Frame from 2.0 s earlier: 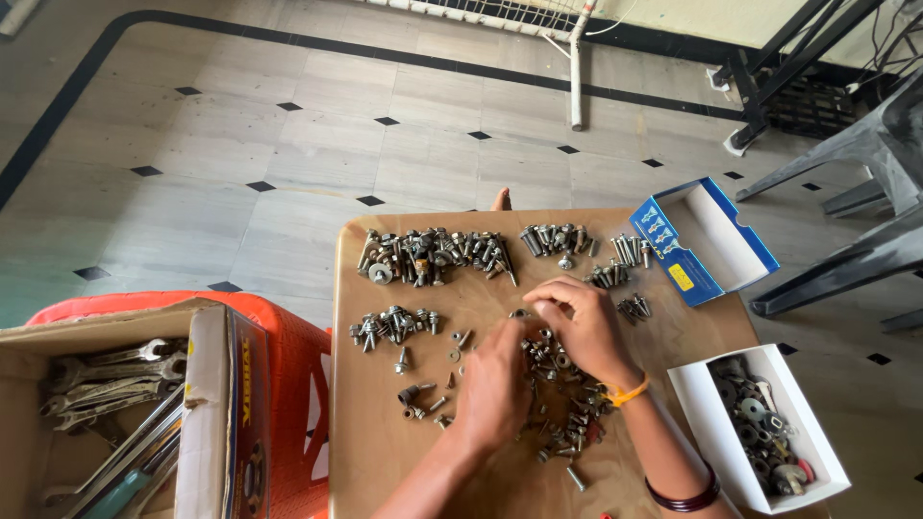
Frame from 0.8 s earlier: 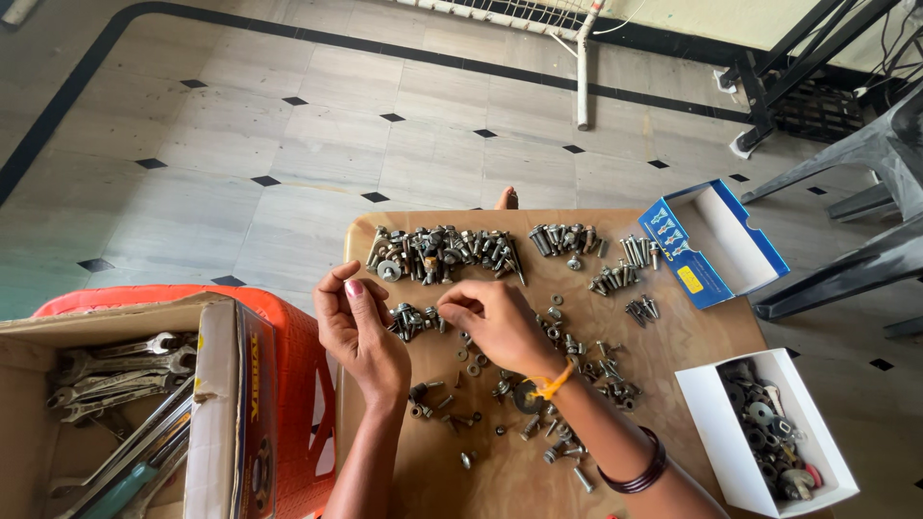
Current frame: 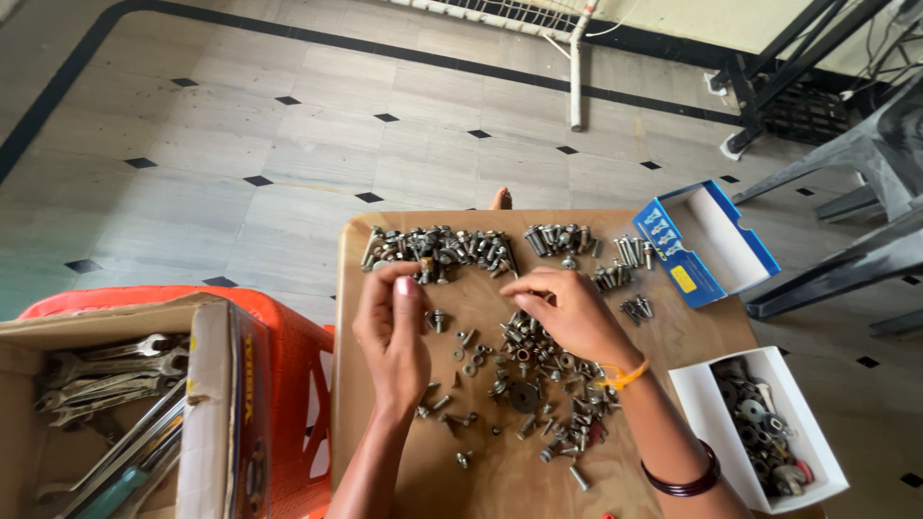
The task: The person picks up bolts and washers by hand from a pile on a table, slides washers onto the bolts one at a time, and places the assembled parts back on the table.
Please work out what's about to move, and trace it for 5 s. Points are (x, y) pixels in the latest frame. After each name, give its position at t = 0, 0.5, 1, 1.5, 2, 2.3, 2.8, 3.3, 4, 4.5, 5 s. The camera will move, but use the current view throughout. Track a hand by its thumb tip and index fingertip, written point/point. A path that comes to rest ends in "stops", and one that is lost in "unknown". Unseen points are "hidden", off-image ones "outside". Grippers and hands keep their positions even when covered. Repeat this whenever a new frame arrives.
left hand: (400, 281)/(411, 271) (442, 284)/(451, 280) (423, 281)/(434, 279) (481, 306)/(484, 301) (457, 320)/(478, 293) (490, 305)/(494, 310) (515, 322)/(510, 324) (532, 344)/(530, 341) (545, 349)/(544, 343) (533, 333)/(537, 338) (525, 325)/(527, 327)
right hand: (514, 298)/(504, 289) (491, 355)/(470, 349) (434, 425)/(427, 406) (552, 348)/(528, 345) (481, 393)/(481, 387) (512, 349)/(514, 341) (530, 376)/(537, 371) (545, 443)/(535, 430) (555, 337)/(553, 329) (560, 366)/(571, 357) (559, 452)/(551, 451)

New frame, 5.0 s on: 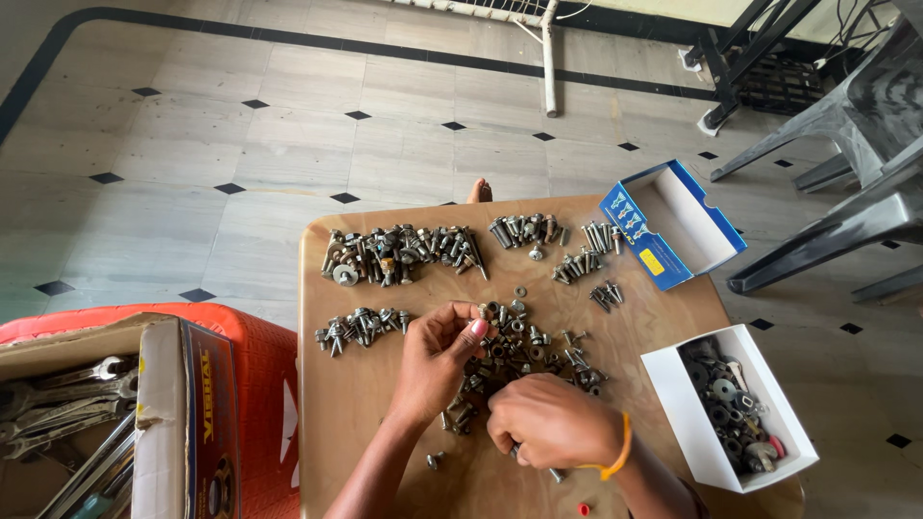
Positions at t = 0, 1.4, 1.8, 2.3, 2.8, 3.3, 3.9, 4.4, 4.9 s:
dark round-head bolt: hidden (396, 290) (406, 316) (406, 316) (406, 316) (406, 316) (406, 316) (409, 315) (401, 316)
slim silver bolt: hidden hidden (493, 284) (583, 236) (572, 261) (565, 264) stops
left hand: (485, 321)/(488, 323) (507, 364)/(504, 361) (491, 322)/(487, 309) (470, 312)/(461, 301) (448, 303)/(442, 299) (426, 292)/(419, 286) (388, 281)/(391, 276) (374, 276)/(373, 268) (371, 275)/(370, 268)
right hand: (527, 445)/(518, 445) (406, 292)/(404, 287) (504, 285)/(492, 280) (589, 247)/(585, 229) (582, 256)/(582, 244) (574, 263)/(571, 250) (474, 308)/(469, 296) (430, 317)/(418, 304) (418, 316)/(409, 303)

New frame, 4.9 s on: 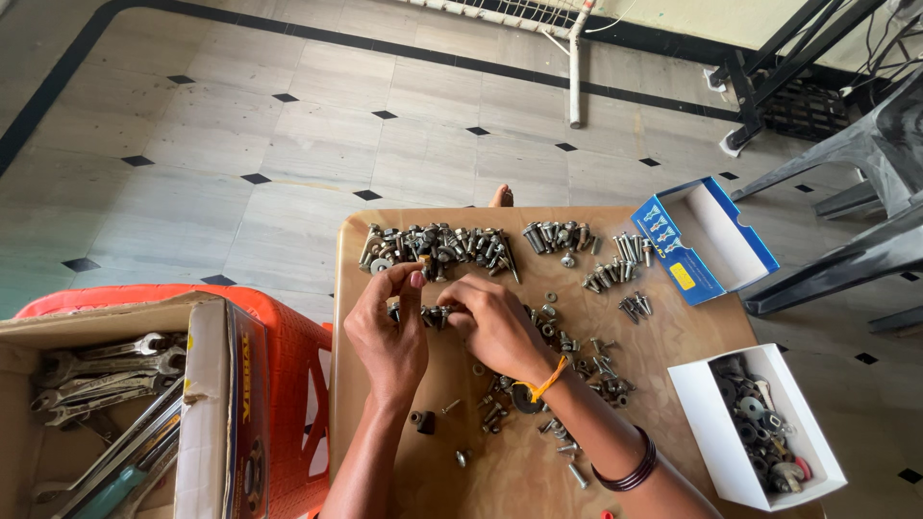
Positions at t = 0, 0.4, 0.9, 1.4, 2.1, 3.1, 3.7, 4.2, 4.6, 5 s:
small shiny screw: hidden hidden hidden hidden hidden (510, 314) (504, 309) (505, 310) (541, 300) (642, 297)
left hand: (417, 272)/(415, 265) (417, 274)/(416, 266) (418, 273)/(416, 266) (414, 287)/(424, 261) (442, 285)/(445, 269) (475, 305)/(479, 287) (502, 319)/(503, 300) (502, 322)/(501, 305) (513, 331)/(509, 312) (508, 320)/(506, 305)
right hand: (456, 315)/(447, 302) (455, 319)/(453, 303) (448, 313)/(436, 300) (513, 314)/(506, 312) (479, 339)/(478, 334) (510, 321)/(508, 322) (513, 315)/(509, 308) (517, 324)/(511, 309) (557, 311)/(551, 299) (648, 299)/(649, 291)

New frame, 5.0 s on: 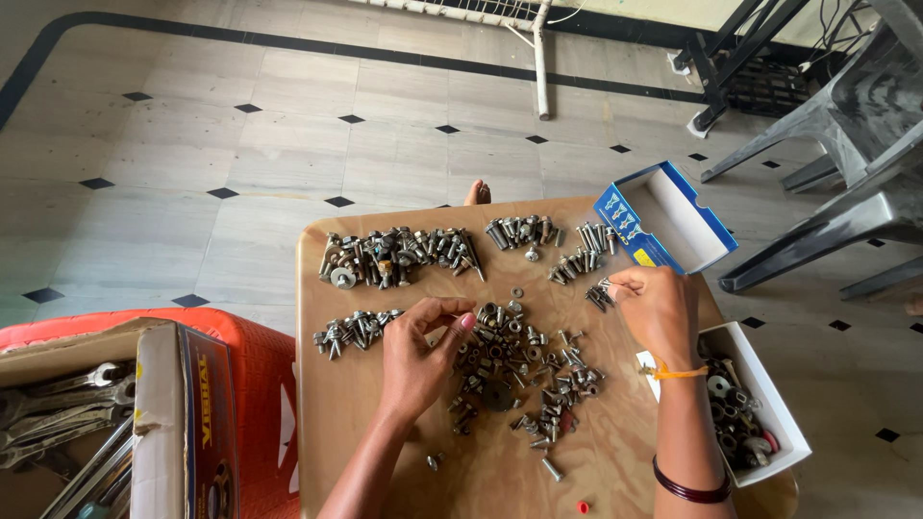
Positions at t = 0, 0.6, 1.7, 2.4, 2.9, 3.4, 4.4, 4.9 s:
left hand: (472, 318)/(470, 303) (468, 313)/(467, 300) (474, 317)/(474, 303) (473, 316)/(474, 303) (509, 344)/(508, 332) (501, 337)/(495, 347) (505, 339)/(495, 347) (504, 339)/(500, 340)
right hand: (613, 286)/(614, 279) (622, 293)/(620, 283) (557, 355)/(551, 352) (548, 360)/(539, 353) (515, 340)/(527, 336) (575, 374)/(586, 353) (540, 346)/(540, 337) (518, 329)/(519, 321)

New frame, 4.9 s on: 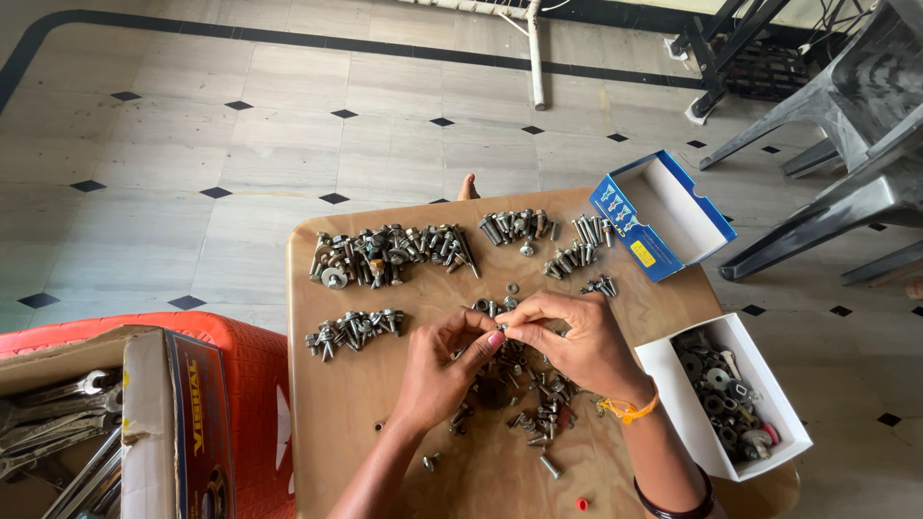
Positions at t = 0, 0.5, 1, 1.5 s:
small metal washer: (500, 329) (496, 333) (489, 321) (485, 317)
short silver bolt: hidden hidden (537, 356) (492, 311)
right hand: (511, 329)/(511, 321) (522, 326)/(517, 313) (549, 362)/(544, 357) (505, 324)/(505, 317)

